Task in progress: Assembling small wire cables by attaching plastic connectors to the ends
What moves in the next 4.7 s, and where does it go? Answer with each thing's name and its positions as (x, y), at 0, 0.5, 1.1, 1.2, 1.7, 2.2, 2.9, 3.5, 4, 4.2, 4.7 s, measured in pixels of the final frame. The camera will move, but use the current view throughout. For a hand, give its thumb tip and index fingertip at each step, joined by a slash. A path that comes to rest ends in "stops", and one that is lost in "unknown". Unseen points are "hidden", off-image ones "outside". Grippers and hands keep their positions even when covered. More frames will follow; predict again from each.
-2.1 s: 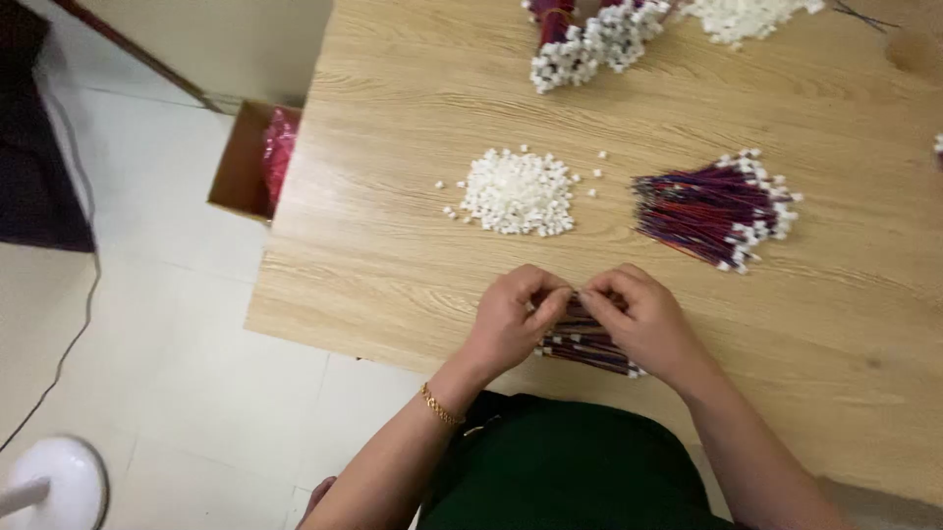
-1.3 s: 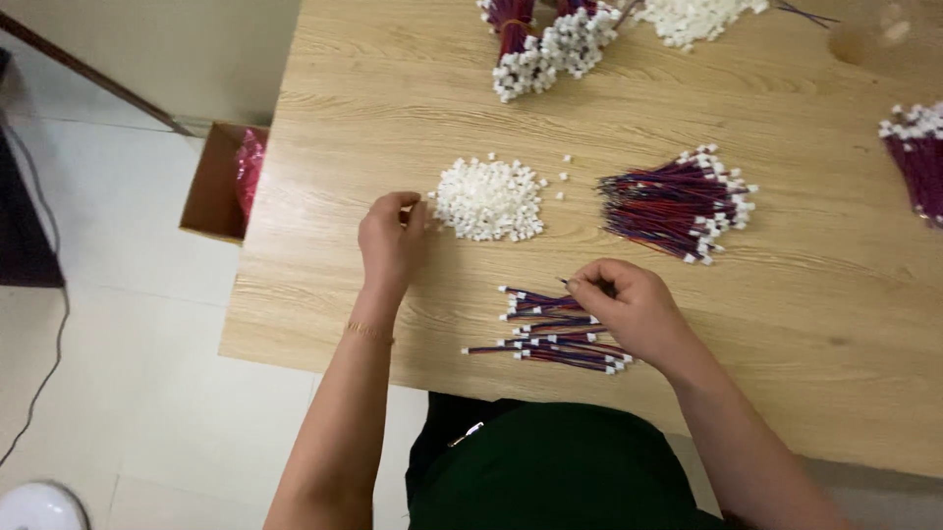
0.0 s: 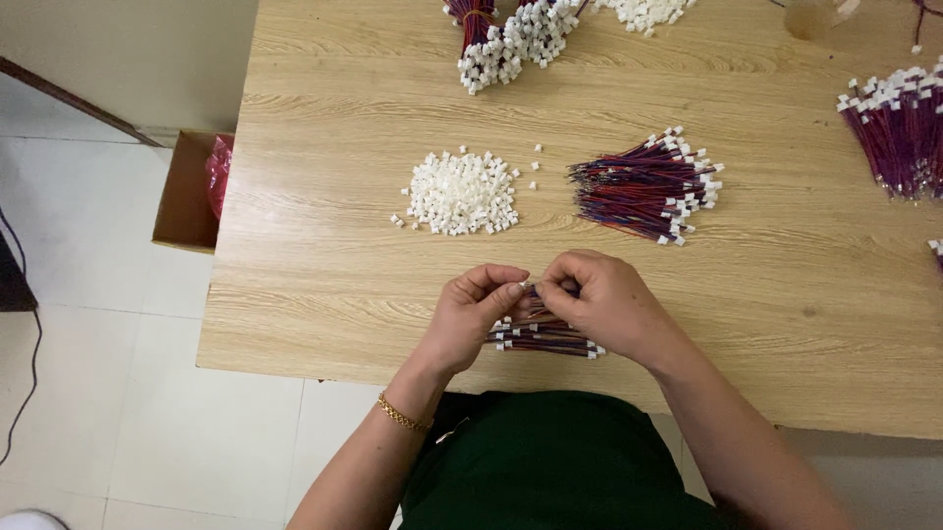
red and blue wire cable: hidden hidden hidden hidden hidden hidden hidden (622, 234) (564, 269) (552, 271) (552, 268)
small white plastic connector: (525, 283) (528, 286) (517, 274) (516, 274) (518, 277) (516, 280) (510, 275) (501, 282) hidden hidden hidden
left hand: (519, 287)/(524, 278) (524, 291)/(528, 283) (511, 277)/(518, 266) (511, 277)/(518, 268) (512, 282)/(518, 270) (512, 283)/(517, 274) (508, 276)/(512, 270) (514, 282)/(516, 268) (568, 283)/(571, 271) (549, 276)/(562, 276) (504, 277)/(511, 284)
right hand: (542, 291)/(549, 291) (538, 291)/(539, 294) (535, 286)/(544, 286) (535, 281)/(546, 284) (537, 281)/(550, 283) (531, 279)/(540, 285) (625, 250)/(626, 238) (650, 248)/(651, 241) (574, 269)/(565, 266) (560, 286)/(557, 261) (604, 263)/(603, 254)

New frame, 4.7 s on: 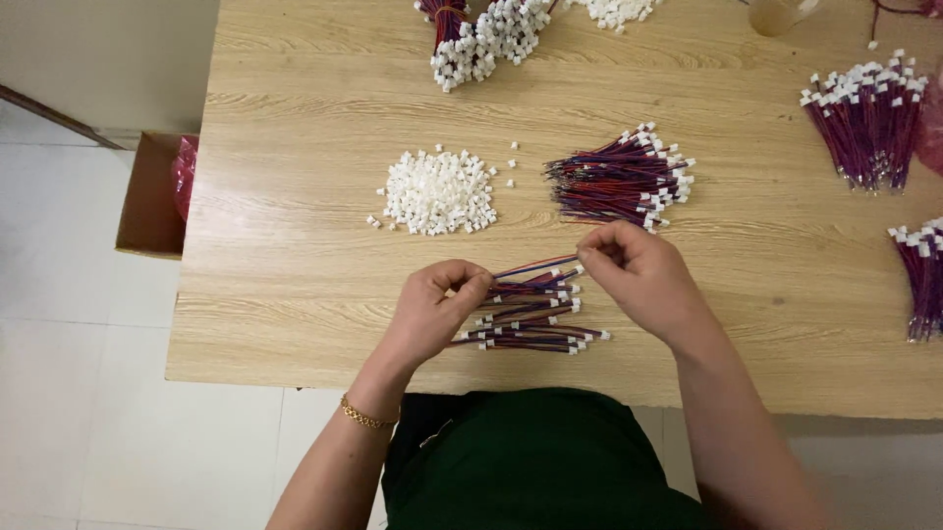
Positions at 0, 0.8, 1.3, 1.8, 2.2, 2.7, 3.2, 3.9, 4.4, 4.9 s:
red and blue wire cable: (533, 266) (532, 277) (522, 273) (509, 284) (526, 277) (523, 283) stops
small white plastic connector: (376, 224) (376, 224) (376, 224) (376, 224) (376, 224) (377, 231) (497, 277) (504, 283) stops
left hand: (486, 277)/(493, 283) (488, 267)/(501, 269) (502, 273)/(506, 280) (493, 278)/(498, 282) (375, 230)/(369, 216) (391, 233)/(387, 231) (484, 275)/(496, 266) (490, 280)/(500, 272) (499, 284)/(505, 276) (498, 283)/(502, 279)
right hand: (585, 260)/(583, 251) (536, 279)/(537, 282) (533, 276)/(528, 284) (514, 285)/(516, 283) (523, 282)/(525, 286) (522, 290)/(525, 292) (521, 296)/(529, 300) (521, 293)/(530, 298) (524, 294)/(536, 299) (514, 289)/(521, 295)

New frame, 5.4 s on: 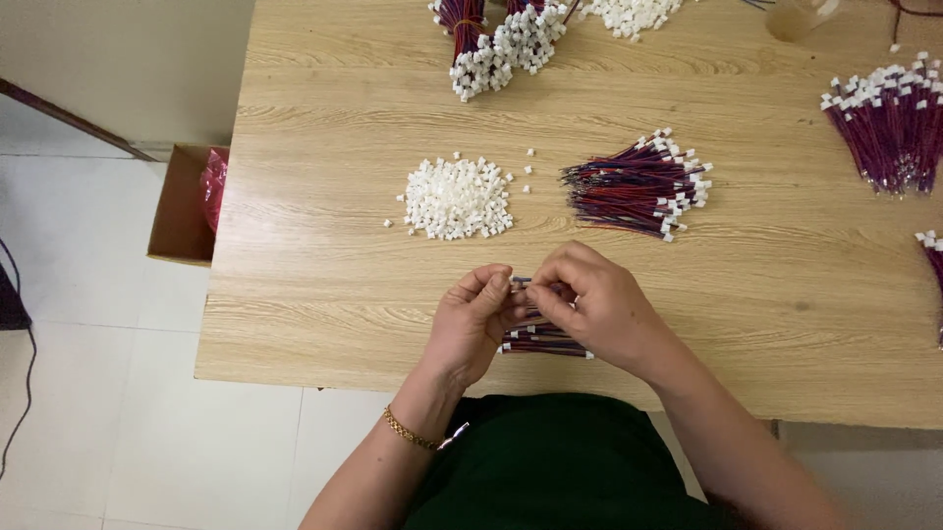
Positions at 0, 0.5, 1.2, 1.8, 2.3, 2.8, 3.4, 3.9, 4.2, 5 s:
red and blue wire cable: (536, 283) (539, 281) (541, 274) (530, 247) hidden hidden hidden hidden hidden hidden
red and blue wire cable: hidden hidden hidden (618, 226) (598, 243) (550, 274) (566, 264) (534, 286) (538, 282) (533, 288)
small white plastic connector: (513, 280) (515, 279) (507, 275) (489, 254) hidden hidden hidden hidden hidden hidden
left hand: (501, 277)/(508, 273) (504, 278)/(510, 274) (505, 275)/(505, 268) (494, 280)/(497, 265) (555, 304)/(542, 271) (560, 280)/(558, 242) (508, 278)/(512, 279) (529, 292)/(530, 296) (520, 283)/(530, 285) (521, 294)/(521, 296)
right hand: (532, 292)/(538, 293) (534, 282)/(547, 286) (570, 263)/(574, 255) (657, 251)/(673, 244) (643, 253)/(650, 230) (575, 278)/(575, 262) (620, 264)/(624, 244) (545, 281)/(542, 282) (546, 295)/(547, 294) (542, 286)/(533, 281)

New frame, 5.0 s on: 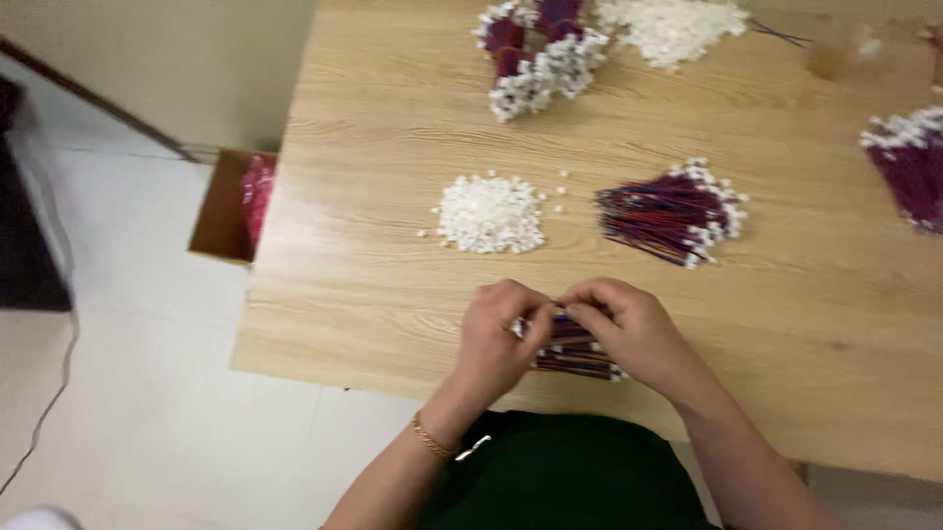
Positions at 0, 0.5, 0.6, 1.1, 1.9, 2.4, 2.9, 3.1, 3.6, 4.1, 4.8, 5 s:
small white plastic connector: (421, 233) (417, 233) (418, 230) (512, 268) (553, 297) (554, 298) (553, 297) (555, 297) stops
left hand: (551, 309)/(551, 311) (423, 240)/(410, 228) (423, 235)/(415, 227) (513, 271)/(509, 258) (542, 297)/(549, 288) (543, 297)/(549, 290) (542, 298)/(550, 289) (542, 298)/(549, 289) (545, 298)/(551, 289) (543, 297)/(551, 290) (549, 304)/(553, 295) (550, 303)/(555, 296)
right hand: (571, 303)/(563, 298) (574, 301)/(573, 303) (570, 302)/(571, 303) (578, 305)/(578, 305) (571, 307)/(578, 314) (571, 309)/(580, 314) (571, 312)/(578, 317) (570, 307)/(577, 316) (573, 309)/(581, 314) (573, 305)/(579, 312) stops

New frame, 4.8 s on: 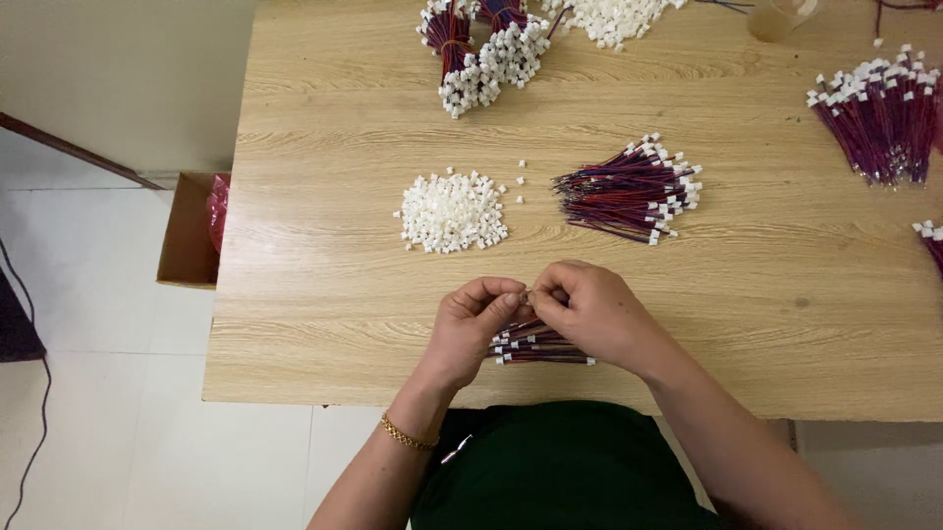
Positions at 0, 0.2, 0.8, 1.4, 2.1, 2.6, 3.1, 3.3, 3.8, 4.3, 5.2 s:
red and blue wire cable: hidden hidden hidden hidden hidden hidden (606, 233) (612, 245) (603, 283) (575, 314) (544, 308)
small white plastic connector: (523, 296) (523, 297) (507, 281) (510, 289) (515, 302) (502, 295) (488, 304) (495, 307) hidden hidden hidden
left hand: (516, 297)/(521, 287) (518, 297)/(523, 289) (499, 283)/(505, 272) (504, 295)/(511, 283) (510, 310)/(516, 299) (500, 302)/(503, 293) (495, 315)/(499, 301) (505, 317)/(510, 297) (588, 319)/(589, 280) (559, 326)/(565, 324) (501, 301)/(518, 308)
right hand: (534, 296)/(540, 303) (529, 295)/(539, 305) (527, 297)/(524, 293) (530, 297)/(542, 301) (528, 318)/(541, 322) (578, 286)/(576, 279) (641, 252)/(649, 242) (646, 268)/(649, 263) (634, 295)/(642, 269) (608, 320)/(616, 285) (549, 318)/(546, 316)

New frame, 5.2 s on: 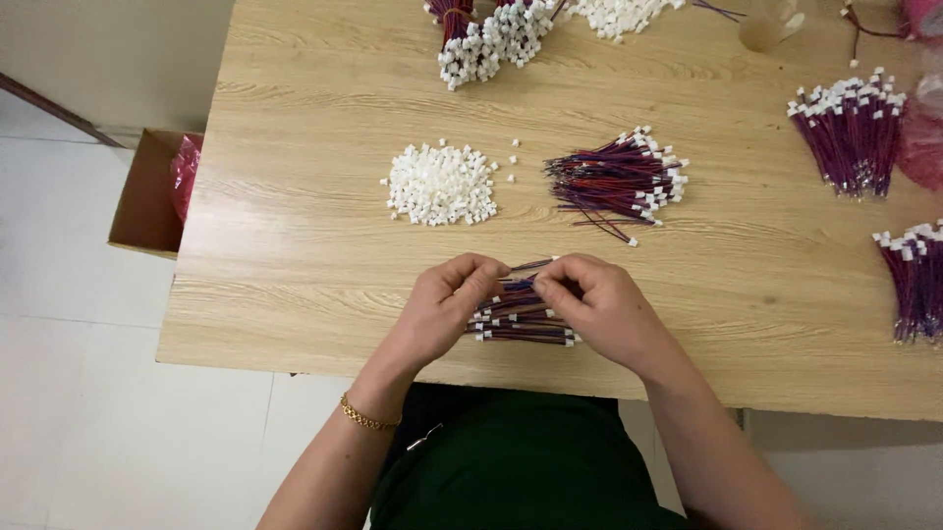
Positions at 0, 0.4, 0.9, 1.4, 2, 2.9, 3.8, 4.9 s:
red and blue wire cable: (536, 278) (522, 283) (523, 280) (571, 261) (573, 254) (543, 274) (543, 276) (538, 270)
small white plastic connector: (511, 178) (511, 178) (511, 178) (515, 176) (530, 202) (519, 269) (524, 275) (511, 268)
left hand: (494, 267)/(510, 277) (508, 287)/(512, 289) (515, 278)/(514, 281) (510, 178)/(514, 173) (532, 217)/(529, 204) (515, 274)/(520, 262) (518, 280)/(521, 269) (506, 271)/(511, 260)
right hand: (541, 288)/(538, 287) (532, 291)/(529, 291) (530, 281)/(526, 281) (563, 266)/(562, 269) (567, 258)/(566, 259) (541, 284)/(542, 287) (536, 283)/(541, 288) (531, 274)/(540, 279)

